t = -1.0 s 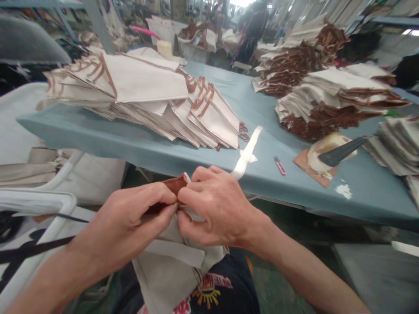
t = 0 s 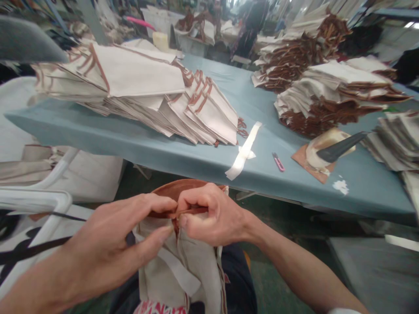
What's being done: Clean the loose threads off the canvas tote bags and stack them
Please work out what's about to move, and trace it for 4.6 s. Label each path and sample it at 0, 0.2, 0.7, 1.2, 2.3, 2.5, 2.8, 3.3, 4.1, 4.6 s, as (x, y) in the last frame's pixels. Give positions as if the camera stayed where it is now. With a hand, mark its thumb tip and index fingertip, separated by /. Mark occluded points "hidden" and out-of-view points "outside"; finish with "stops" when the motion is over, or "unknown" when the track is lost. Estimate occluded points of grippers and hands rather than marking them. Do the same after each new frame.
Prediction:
cream canvas tote bag with brown trim: (182, 257) (181, 261) (173, 259) (171, 251) (201, 241) (199, 243) (193, 245) (194, 249) (185, 254) (188, 249)
left hand: (166, 216)/(175, 213) (165, 217)/(166, 229) (167, 213)/(164, 227) (137, 210)/(120, 244) (189, 200)/(182, 216) (187, 203)/(181, 218) (187, 204)/(181, 222) (180, 203)/(179, 215) (165, 204)/(169, 213) (163, 203)/(165, 215)
right hand: (185, 223)/(191, 228) (186, 224)/(187, 229) (178, 219)/(182, 224) (199, 212)/(210, 214) (193, 205)/(203, 207) (197, 205)/(201, 209) (197, 205)/(197, 212) (193, 205)/(195, 214) (179, 208)/(188, 210) (183, 207)/(190, 210)

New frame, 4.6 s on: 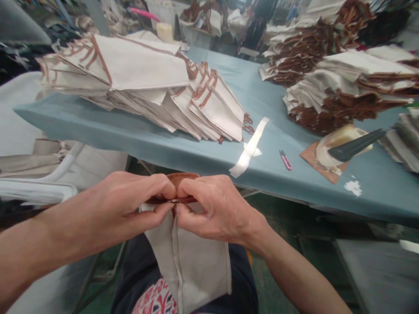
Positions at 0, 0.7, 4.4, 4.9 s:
cream canvas tote bag with brown trim: (189, 250) (200, 244) (189, 266) (185, 252)
left hand: (163, 201)/(166, 213) (166, 200)/(189, 208) unknown
right hand: (184, 205)/(191, 209) (186, 205)/(191, 206) (203, 240)/(222, 246) (197, 220)/(206, 212)

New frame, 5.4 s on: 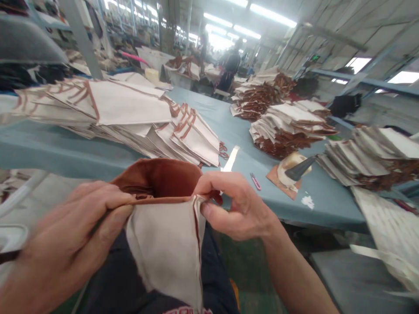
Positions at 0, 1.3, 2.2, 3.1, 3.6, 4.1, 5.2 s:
cream canvas tote bag with brown trim: (167, 231) (186, 267) (180, 272) (178, 273) (181, 275) (175, 283) (169, 291)
left hand: (122, 210)/(135, 209) (175, 245)/(165, 263) (165, 252)/(161, 274) (164, 243)/(154, 273) (165, 252)/(161, 272) (161, 256)/(163, 266) (145, 253)/(138, 276)
right hand: (203, 206)/(201, 212) (185, 253)/(189, 245) (177, 251)/(181, 254) (175, 251)/(180, 252) (174, 254)/(180, 250) (167, 262)/(177, 250) (156, 263)/(168, 266)

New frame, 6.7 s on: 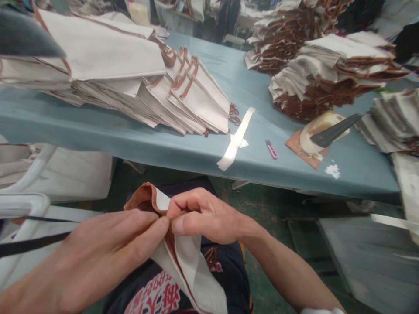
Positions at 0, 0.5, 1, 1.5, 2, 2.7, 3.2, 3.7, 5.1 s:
cream canvas tote bag with brown trim: (180, 253) (173, 265) (166, 268) (170, 271) (179, 264) (187, 250) (172, 244) (164, 258) (196, 204)
left hand: (138, 233)/(172, 230) (149, 230)/(158, 241) (151, 234)/(157, 246) (154, 230)/(150, 252) (163, 225)/(159, 243) (166, 220)/(159, 235) (155, 216)/(140, 241) (146, 217)/(132, 245) (182, 191)/(182, 194)
right hand: (171, 235)/(177, 232) (177, 237)/(179, 243) (177, 235)/(175, 245) (172, 235)/(176, 239) (180, 227)/(181, 238) (181, 221)/(187, 230) (193, 211)/(195, 211) (187, 212)/(197, 209) (226, 172)/(227, 171)

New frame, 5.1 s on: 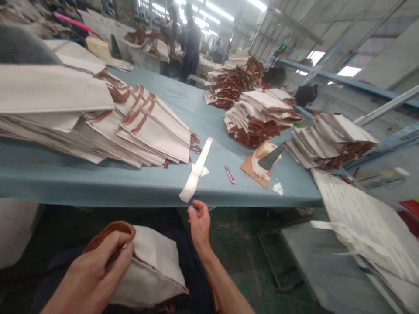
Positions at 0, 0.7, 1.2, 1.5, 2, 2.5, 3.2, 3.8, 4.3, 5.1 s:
cream canvas tote bag with brown trim: (144, 266) (172, 234) (172, 234) (172, 234) (172, 234) (172, 234) (168, 222) (163, 221) (166, 223) (167, 234)
white tape strip: (197, 170) (198, 172) (199, 174) (204, 169) (200, 159) (204, 151) (200, 166) (188, 178) (190, 176) (196, 173)
left hand: (129, 247)/(130, 250) (190, 197)/(185, 207) (186, 195)/(176, 208) (178, 192)/(176, 191) (192, 187)/(189, 180) (189, 182)/(190, 181) (203, 181)/(191, 193) (194, 172)/(187, 180) (189, 160)/(187, 179) (202, 179)/(196, 177)
right hand: (188, 208)/(191, 205) (188, 202)/(193, 200) (204, 189)/(202, 187) (214, 173)/(215, 169) (215, 138)/(217, 137) (222, 133)/(224, 129) (187, 194)/(180, 191) (203, 178)/(201, 175) (195, 167)/(196, 171) (200, 170)/(197, 171)

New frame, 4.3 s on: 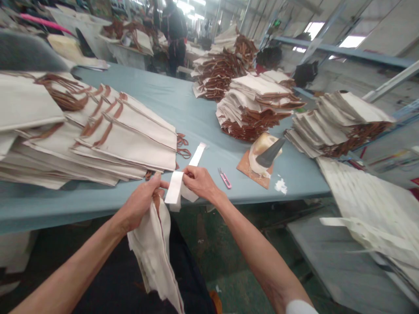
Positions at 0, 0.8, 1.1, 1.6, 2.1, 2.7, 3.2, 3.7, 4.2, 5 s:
cream canvas tote bag with brown trim: (154, 244) (160, 252) (162, 245) (156, 258) (156, 258) (156, 258) (156, 258) (156, 258) (167, 275) outside
white tape strip: (175, 188) (183, 182) (183, 182) (188, 175) (193, 163) (208, 133) (210, 146) (169, 203) (108, 267) outside
left hand: (167, 174)/(171, 193) (186, 194)/(183, 189) (180, 191)/(177, 186) (174, 198)/(176, 191) (176, 203)/(177, 198) (175, 198)/(179, 193) (172, 195)/(169, 182) (160, 223)/(159, 234) (97, 284)/(132, 244) outside
right hand: (181, 177)/(181, 182) (188, 179)/(184, 181) (184, 176)/(184, 181) (190, 167)/(189, 183) (191, 159)/(193, 166) (209, 123)/(208, 127) (211, 141)/(205, 147) (166, 166)/(171, 196) (113, 243)/(116, 261) (156, 269)/(161, 266)

